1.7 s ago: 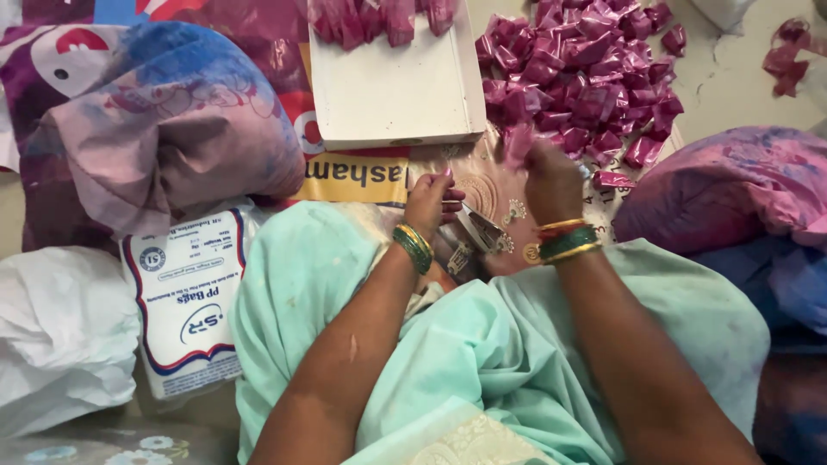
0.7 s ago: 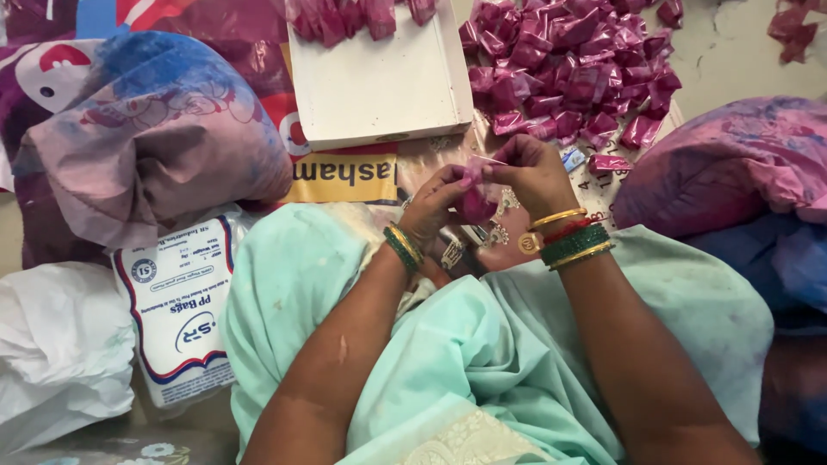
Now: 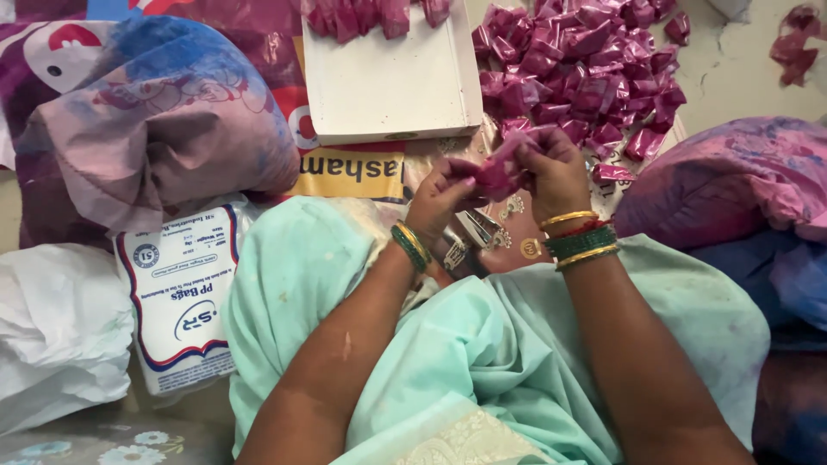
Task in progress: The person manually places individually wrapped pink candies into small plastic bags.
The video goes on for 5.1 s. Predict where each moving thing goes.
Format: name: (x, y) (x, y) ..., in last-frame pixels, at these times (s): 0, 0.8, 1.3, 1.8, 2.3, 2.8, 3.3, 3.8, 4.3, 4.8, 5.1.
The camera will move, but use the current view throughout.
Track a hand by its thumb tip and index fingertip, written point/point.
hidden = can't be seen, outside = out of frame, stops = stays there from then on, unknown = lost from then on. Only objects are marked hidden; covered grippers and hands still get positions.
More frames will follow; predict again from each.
small plastic pouch with pink filling: (501, 172) (508, 163) (512, 169) (506, 170) (488, 178) (483, 185) (483, 181) (494, 178) (531, 133) (480, 202) (481, 194)
left hand: (471, 180)/(475, 170) (481, 184)/(482, 171) (478, 190)/(482, 174) (484, 191)/(479, 181) (475, 182)/(473, 164) (468, 181)/(473, 173) (459, 174)/(464, 157) (444, 171)/(437, 151) (442, 170)/(440, 167) (463, 168)/(463, 149) (476, 180)/(476, 173)
right hand: (522, 144)/(525, 138) (530, 141)/(539, 136) (538, 141)/(550, 138) (532, 146)/(544, 141) (502, 164)/(507, 155) (494, 169)/(499, 158) (497, 171)/(500, 159) (504, 168)/(499, 151) (540, 151)/(535, 146) (501, 178)/(502, 171) (489, 176)/(494, 171)

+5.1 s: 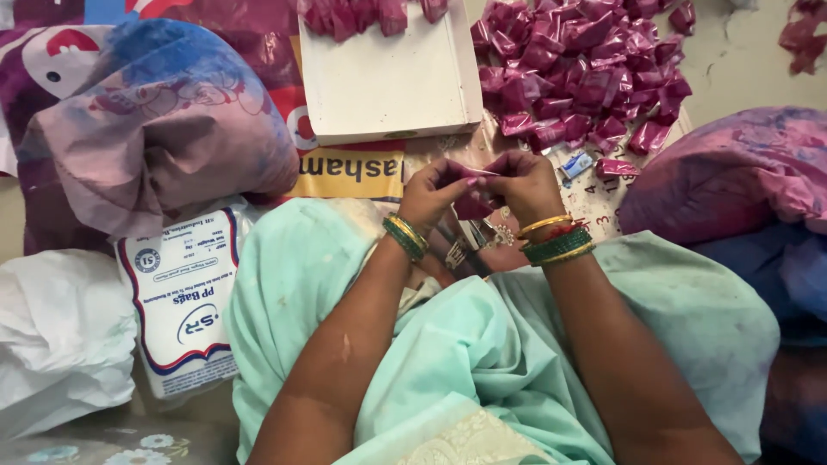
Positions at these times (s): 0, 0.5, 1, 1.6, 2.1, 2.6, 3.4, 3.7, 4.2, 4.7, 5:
small plastic pouch with pink filling: (474, 196) (462, 199) (463, 199) (462, 195) (450, 192) (451, 190) (466, 185) (458, 191) (460, 193) stops
left hand: (469, 182)/(469, 175) (458, 175)/(454, 167) (458, 177)/(458, 167) (456, 174)/(464, 175) (443, 166)/(452, 168) (452, 169)/(455, 168) (462, 172)/(463, 169) (454, 172)/(456, 168) (451, 178)/(452, 172) (457, 176)/(456, 174) (459, 178)/(460, 177)
right hand: (482, 178)/(487, 173) (478, 183)/(479, 171) (482, 180)/(484, 171) (479, 178)/(476, 170) (466, 185)/(464, 180) (470, 185)/(461, 178) (473, 175)/(479, 171) (471, 178)/(478, 173) (476, 184)/(473, 169) (481, 185)/(482, 178) (485, 188)/(476, 185)

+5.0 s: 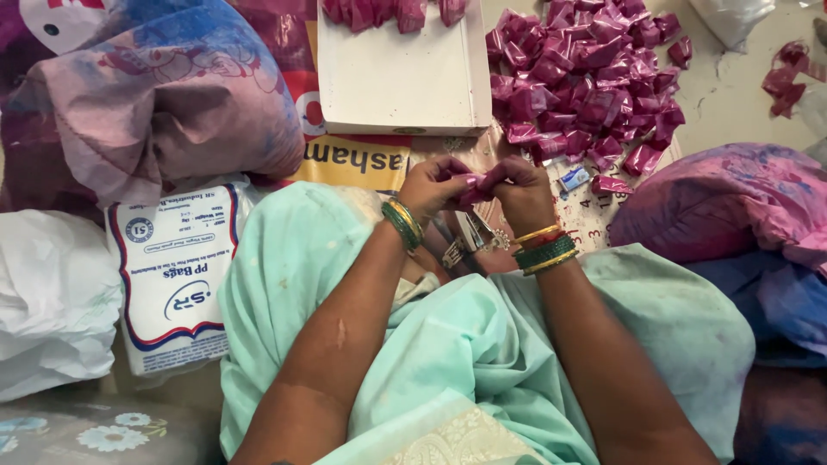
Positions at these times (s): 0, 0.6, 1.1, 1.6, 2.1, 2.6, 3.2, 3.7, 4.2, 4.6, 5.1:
small plastic pouch with pink filling: (474, 190) (472, 193) (457, 190) (464, 187) (476, 191) (477, 191) (475, 192) (476, 194) (477, 200) (474, 208) (473, 198)
metal stapler: (470, 231) (470, 231) (468, 220) (525, 169) (512, 168) (503, 172) (502, 172) (503, 175) (498, 181) (498, 184) (520, 175)
left hand: (471, 177)/(471, 176) (467, 183)/(466, 176) (454, 181)/(451, 176) (465, 185)/(460, 180) (479, 192)/(476, 180) (476, 196)/(477, 180) (476, 196)/(478, 179) (476, 200)/(485, 181) (484, 210)/(482, 188) (478, 218)/(475, 206) (480, 209)/(478, 185)
right hand: (493, 190)/(486, 185) (482, 186)/(484, 182) (445, 222)/(468, 217) (560, 147)/(539, 138) (545, 128)/(520, 149) (529, 132)/(516, 151) (526, 131)/(515, 148) (532, 133)/(522, 157) (529, 137)/(520, 163) (516, 141)/(506, 175) (563, 136)/(541, 145)

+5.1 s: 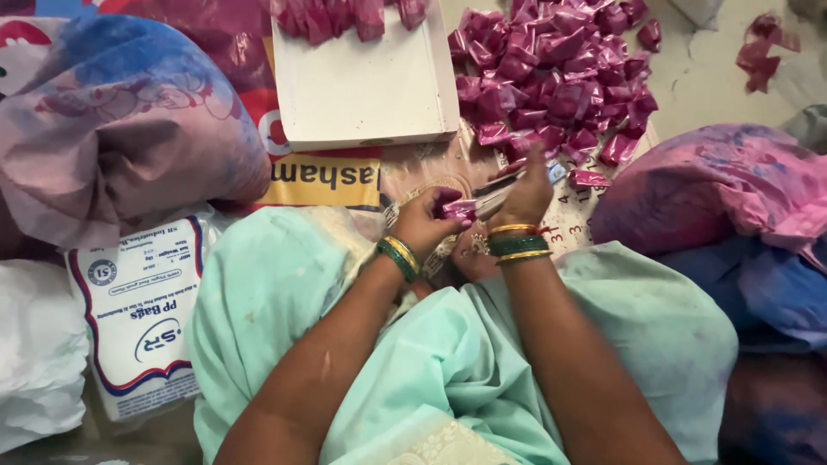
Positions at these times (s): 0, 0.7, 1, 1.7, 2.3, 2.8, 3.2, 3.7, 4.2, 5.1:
small plastic pouch with pink filling: (457, 211) (463, 206) (460, 205) (454, 203) (454, 207) (454, 207) (453, 210) (458, 209) (466, 212) (427, 218)
metal stapler: (499, 189) (496, 184) (484, 183) (468, 188) (463, 190) (458, 191) (467, 190) (466, 192) (523, 188) (446, 278)
left hand: (464, 222)/(461, 197) (458, 208)/(448, 195) (456, 211)/(455, 189) (457, 213)/(453, 171) (458, 215)/(455, 168) (460, 208)/(451, 166) (470, 224)/(463, 198) (469, 216)/(463, 203) (458, 220)/(461, 196) (411, 184)/(425, 188)
right hand: (543, 143)/(521, 153) (538, 131)/(516, 153) (519, 136)/(500, 149) (489, 144)/(479, 163) (481, 146)/(473, 162) (472, 150)/(466, 168) (497, 140)/(487, 161) (484, 144)/(477, 165) (591, 136)/(562, 148) (433, 247)/(441, 206)

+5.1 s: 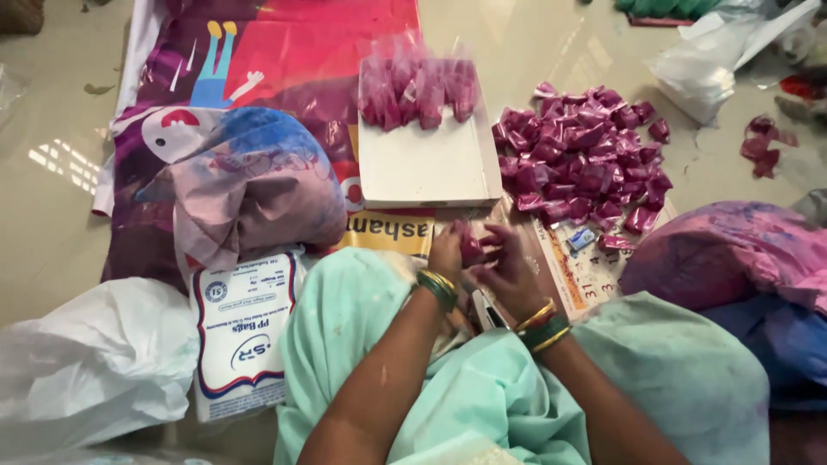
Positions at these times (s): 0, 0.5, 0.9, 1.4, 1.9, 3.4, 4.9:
small plastic pouch with pink filling: (463, 98) (463, 98) (463, 98) (468, 107) (514, 177) (503, 228) (510, 234)
left hand: (457, 222)/(468, 227) (470, 229)/(456, 215) (458, 165)/(443, 141) (473, 116)/(460, 93) (492, 159)/(497, 153) (510, 252)/(498, 205) (506, 234)/(507, 226)
right hand: (479, 265)/(486, 233) (565, 216)/(574, 215) (486, 247)/(482, 247) (481, 241)/(480, 239) (491, 226)/(527, 195) (524, 229)/(529, 226) (540, 225)/(536, 219)

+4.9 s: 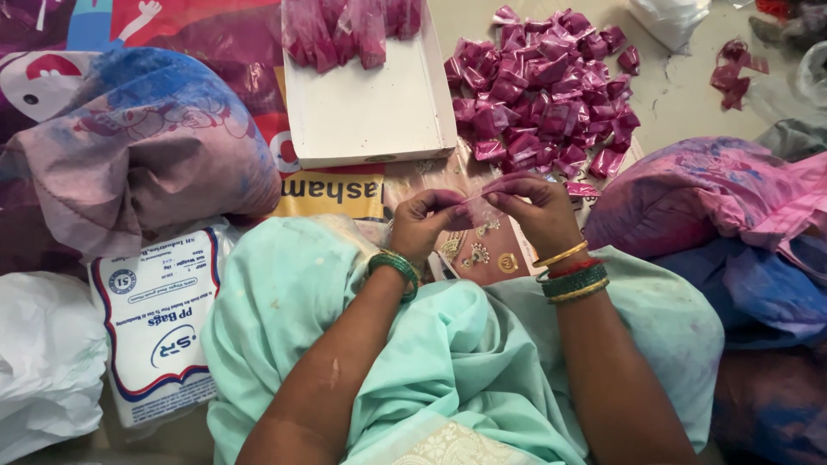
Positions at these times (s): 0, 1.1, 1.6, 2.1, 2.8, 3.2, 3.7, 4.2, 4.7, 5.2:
small plastic pouch with pink filling: (461, 213) (453, 215) (456, 217) (454, 215) (448, 212) (449, 222) (452, 222) (462, 222) (464, 221) (452, 230)
left hand: (459, 211)/(460, 201) (454, 214)/(451, 196) (450, 212)/(447, 196) (447, 214)/(447, 196) (442, 203)/(441, 184) (446, 203)/(449, 203) (451, 203)/(453, 202) (454, 207)/(456, 205) (457, 207)/(458, 204) (454, 209)/(459, 211)
right hand: (494, 201)/(490, 194) (461, 219)/(466, 216) (530, 196)/(535, 202) (461, 225)/(464, 218) (521, 186)/(519, 178) (491, 213)/(484, 186) (472, 225)/(472, 214) (477, 237)/(475, 233) (475, 235)/(471, 229) (476, 208)/(475, 198)

